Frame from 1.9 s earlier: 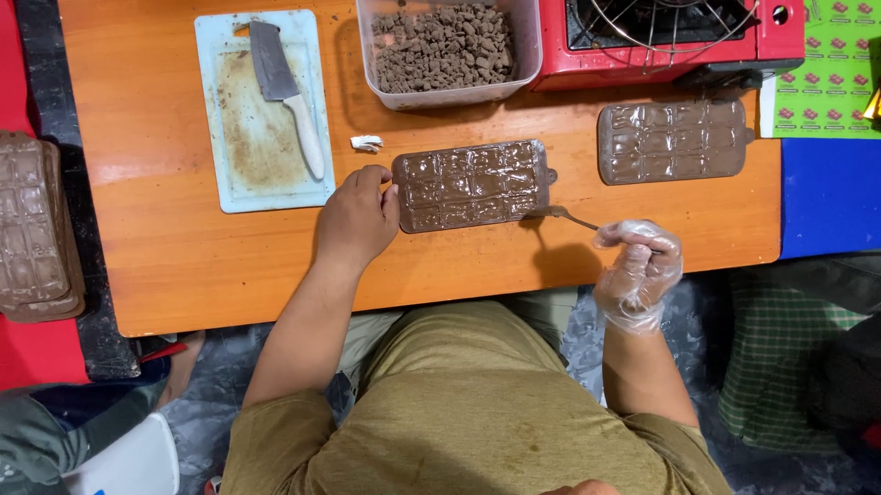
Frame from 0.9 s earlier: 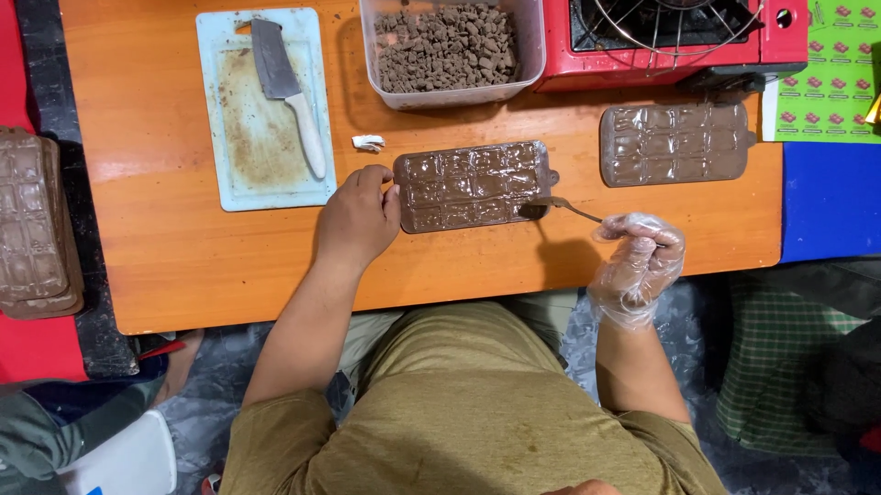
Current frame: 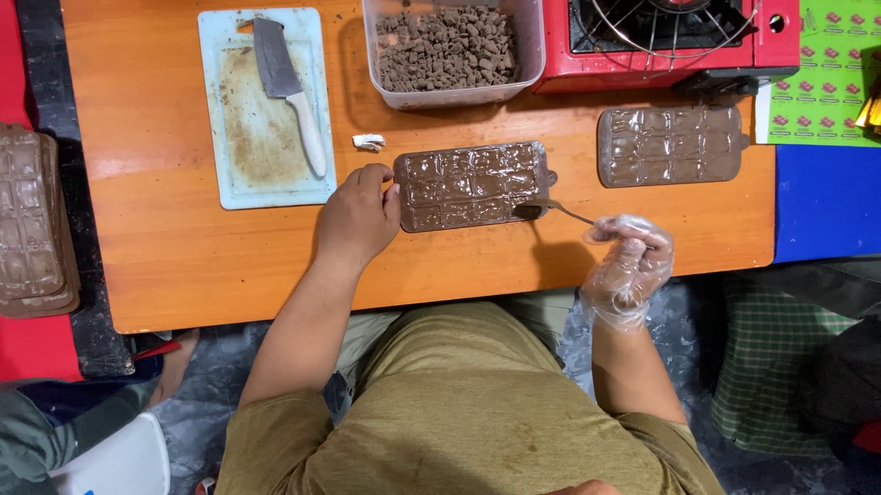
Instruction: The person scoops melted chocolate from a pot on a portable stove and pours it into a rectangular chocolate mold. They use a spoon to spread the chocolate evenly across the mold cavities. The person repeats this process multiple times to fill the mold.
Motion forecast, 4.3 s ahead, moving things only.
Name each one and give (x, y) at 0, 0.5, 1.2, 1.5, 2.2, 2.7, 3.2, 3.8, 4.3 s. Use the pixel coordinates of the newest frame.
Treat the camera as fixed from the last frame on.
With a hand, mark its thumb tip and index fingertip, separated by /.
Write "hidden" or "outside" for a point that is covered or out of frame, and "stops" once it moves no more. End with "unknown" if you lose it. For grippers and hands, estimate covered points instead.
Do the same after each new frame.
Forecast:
chocolate-coated metal spoon: (570, 213) (575, 212) (702, 122) outside outside outside outside outside outside
right hand: (640, 237)/(625, 236) (651, 237)/(636, 234) (809, 126)/(803, 119) outside outside outside outside outside outside

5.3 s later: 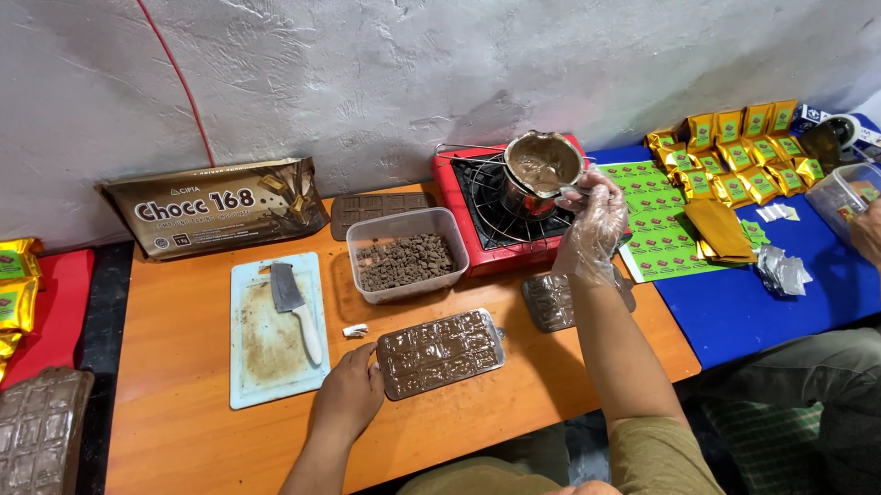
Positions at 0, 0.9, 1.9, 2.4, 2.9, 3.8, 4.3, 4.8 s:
chocolate-coated metal spoon: (567, 190) (595, 219) (521, 353) stops
right hand: (599, 188)/(589, 178) (657, 231)/(648, 218) (575, 352)/(558, 343) (561, 356)/(544, 347) (563, 360)/(545, 352) (549, 366)/(533, 359) stops

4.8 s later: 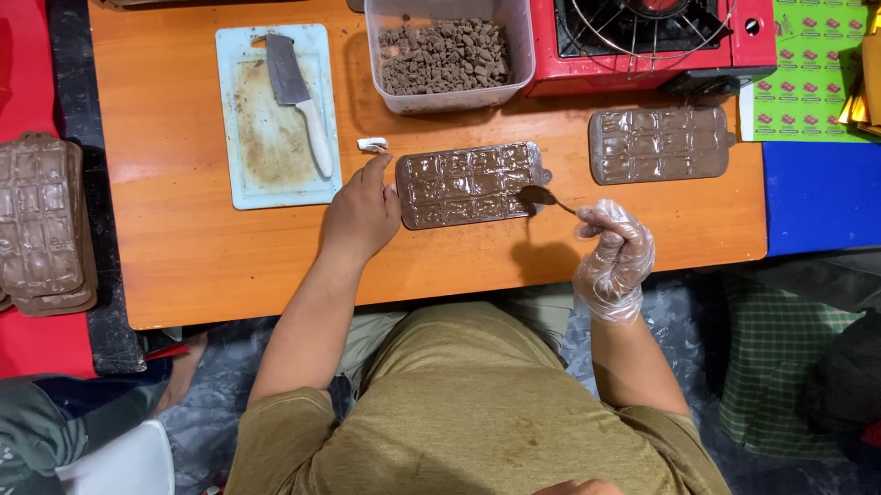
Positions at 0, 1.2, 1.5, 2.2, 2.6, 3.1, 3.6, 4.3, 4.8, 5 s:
right hand: (611, 232)/(591, 213) (604, 230)/(584, 213) (604, 228)/(583, 211) (601, 238)/(583, 223) (601, 242)/(584, 228) (621, 243)/(597, 226) (618, 240)/(599, 225) (637, 240)/(615, 223) (626, 230)/(609, 216) (620, 232)/(603, 216)

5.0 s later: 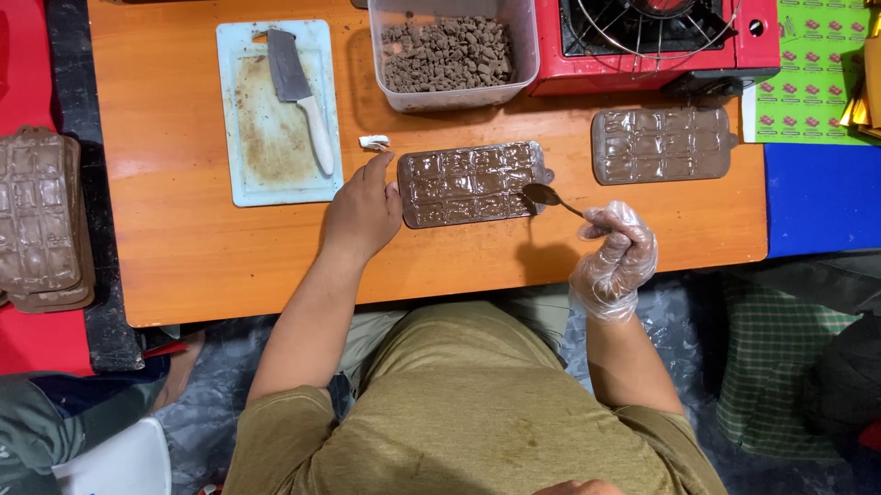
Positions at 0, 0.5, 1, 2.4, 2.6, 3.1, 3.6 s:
chocolate-coated metal spoon: (571, 208) (555, 207) (578, 206) (561, 227) (565, 228) (570, 224) (577, 220)
right hand: (623, 234)/(606, 217) (601, 228)/(584, 213) (629, 230)/(613, 214) (613, 250)/(596, 236) (613, 252)/(595, 237) (624, 251)/(602, 236) (633, 248)/(613, 232)

